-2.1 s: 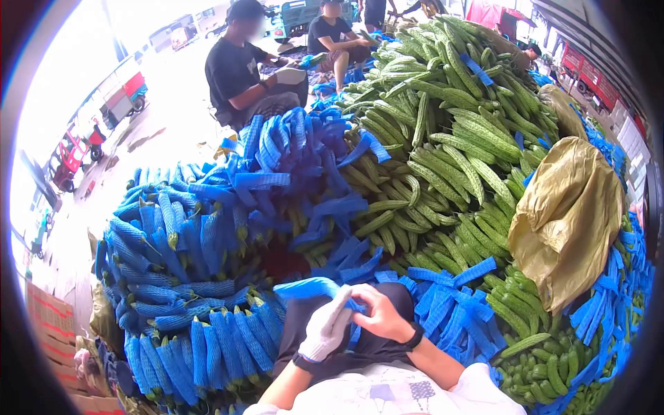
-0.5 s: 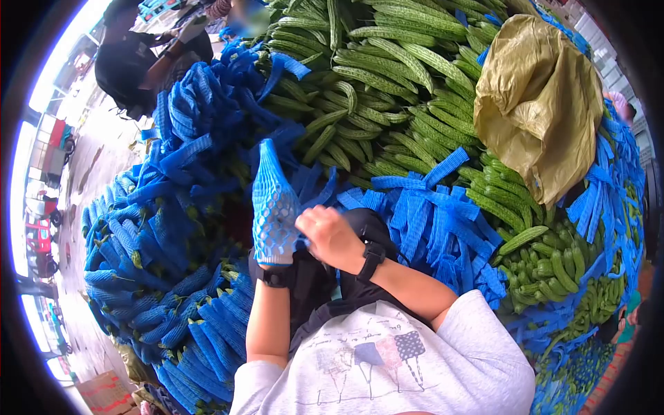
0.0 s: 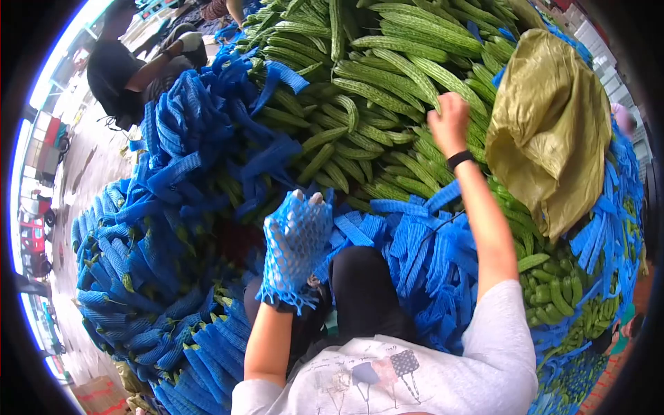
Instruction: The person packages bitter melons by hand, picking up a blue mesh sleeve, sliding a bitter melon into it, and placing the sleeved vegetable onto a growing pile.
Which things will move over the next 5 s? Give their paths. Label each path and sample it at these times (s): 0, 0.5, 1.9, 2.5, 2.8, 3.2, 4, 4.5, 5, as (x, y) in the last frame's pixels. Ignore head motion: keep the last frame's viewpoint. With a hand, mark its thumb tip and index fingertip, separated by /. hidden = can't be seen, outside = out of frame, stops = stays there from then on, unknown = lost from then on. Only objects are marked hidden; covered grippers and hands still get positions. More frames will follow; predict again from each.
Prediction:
blue mesh sleeve: (295, 249) (316, 253) (400, 321) (483, 289) (481, 307) (491, 326) outside hidden hidden
green bitter melon: (447, 82) (430, 76) (482, 227) (497, 281) (498, 302) (497, 324) outside hidden hidden
left hand: (269, 217)/(303, 196) (334, 236)/(315, 207) (435, 307)/(429, 272) (424, 326)/(442, 313) (429, 335)/(453, 329) (429, 335)/(443, 316) (496, 364)/(502, 351) (476, 329)/(484, 311) (346, 299)/(360, 279)
right hand: (432, 113)/(437, 102) (441, 99)/(453, 92) (443, 306)/(449, 307) (533, 250)/(534, 252) (513, 269)/(525, 261) (490, 342)/(528, 319) outside outside (474, 344)/(476, 342)

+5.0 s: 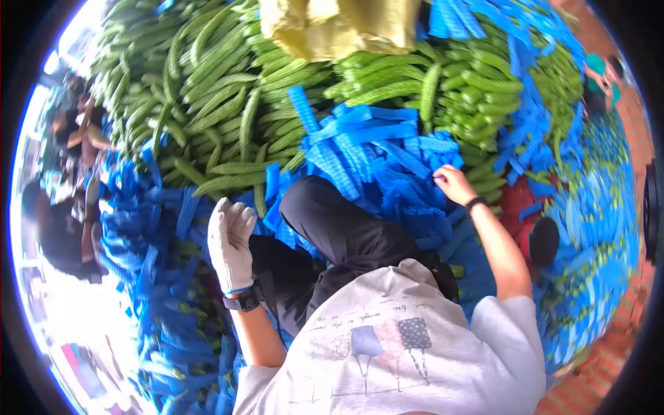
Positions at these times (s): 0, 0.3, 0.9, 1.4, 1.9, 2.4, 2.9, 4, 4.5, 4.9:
blue mesh sleeve: hidden hidden hidden (279, 160) (223, 205) (506, 58) (177, 131) (206, 202) (171, 204) (204, 197)
left hand: (217, 216)/(226, 201) (195, 253)/(201, 239) (123, 264)/(172, 261) (162, 369)/(177, 366) (230, 239)/(206, 215) (210, 261)/(213, 244) (194, 211)/(177, 199) (213, 233)/(205, 227) (201, 218)/(193, 211) (219, 222)/(216, 217)
right hand: (438, 181)/(438, 177) (358, 150)/(357, 137) (330, 139)/(330, 132) (290, 164)/(284, 157) (244, 201)/(233, 196) (496, 50)/(498, 49) (182, 122)/(177, 116) (177, 241)/(171, 240) (198, 225)/(188, 217) (189, 237)/(179, 233)

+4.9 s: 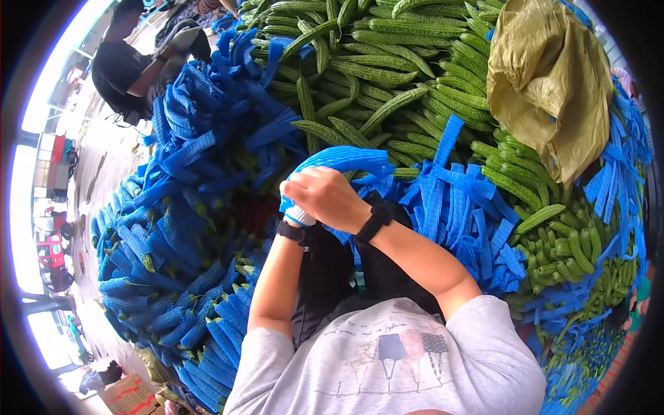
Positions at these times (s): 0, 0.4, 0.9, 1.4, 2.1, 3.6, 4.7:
blue mesh sleeve: (334, 163) (289, 156) (255, 166) (266, 191) (348, 199) (517, 315) hidden
green bitter melon: (325, 134) (325, 134) (325, 134) (320, 142) (416, 122) (529, 319) hidden
left hand: (320, 189)/(319, 180) (304, 165)/(304, 148) (238, 144)/(254, 129) (261, 176)/(263, 171) (380, 192)/(361, 146) (483, 317)/(496, 299) (498, 288)/(499, 287)
right hand: (297, 200)/(292, 192) (313, 186)/(313, 177) (337, 153)/(336, 144) (337, 148)/(336, 133) (401, 183)/(390, 138) (524, 319)/(552, 309) outside

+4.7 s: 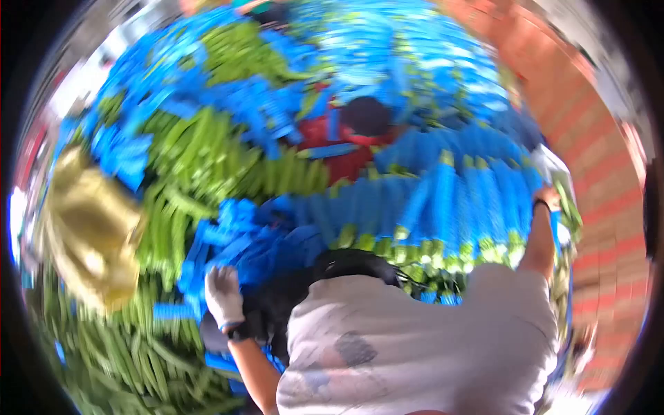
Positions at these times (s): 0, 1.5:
left hand: (211, 276)/(215, 269) (189, 390)/(165, 399)
right hand: (539, 189)/(543, 182) (164, 390)/(173, 393)

